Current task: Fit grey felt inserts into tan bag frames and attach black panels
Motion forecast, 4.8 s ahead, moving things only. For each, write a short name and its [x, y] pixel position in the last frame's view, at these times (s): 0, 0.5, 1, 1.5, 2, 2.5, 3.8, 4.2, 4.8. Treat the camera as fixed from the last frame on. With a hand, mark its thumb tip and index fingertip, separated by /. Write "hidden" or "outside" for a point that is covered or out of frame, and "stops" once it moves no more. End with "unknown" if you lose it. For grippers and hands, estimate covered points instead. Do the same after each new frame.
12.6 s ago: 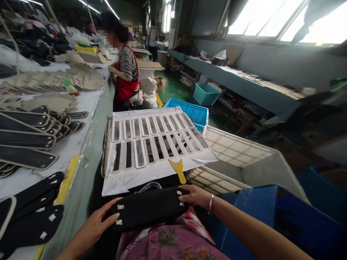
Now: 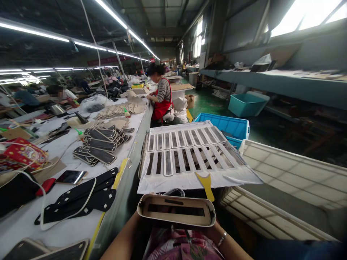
black bag frame with tan interior: hidden [172, 214] [175, 212] [176, 211] [175, 214] [178, 204] hidden hidden hidden
grey felt insert with black lining: [169, 162] [169, 162] [169, 162] [169, 162] [169, 162] [169, 162] [169, 162] [171, 161] [161, 156]

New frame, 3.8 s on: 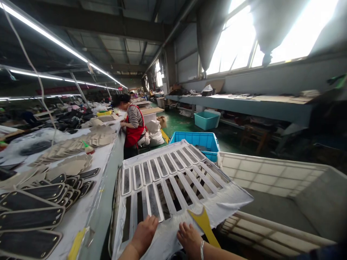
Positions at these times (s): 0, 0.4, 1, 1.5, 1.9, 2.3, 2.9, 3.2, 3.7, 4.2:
grey felt insert with black lining: [153, 202] [154, 203] [139, 200] [148, 201] [154, 244] [167, 249] outside outside outside outside
left hand: [147, 224]/[154, 223] [155, 227]/[158, 226] [147, 254]/[148, 230] [125, 232]/[133, 219] outside outside outside outside outside outside
right hand: [185, 256]/[178, 234] [178, 230]/[177, 226] [147, 205]/[151, 198] [167, 208]/[156, 198] outside/[170, 254] outside/[187, 254] outside outside outside outside

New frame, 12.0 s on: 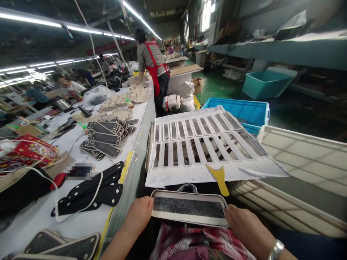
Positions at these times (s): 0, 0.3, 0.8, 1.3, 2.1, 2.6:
left hand: [151, 198]/[150, 209] [152, 198]/[151, 211] [153, 198]/[150, 213] [153, 199]/[150, 213] [156, 197]/[150, 200] [156, 201]/[151, 203]

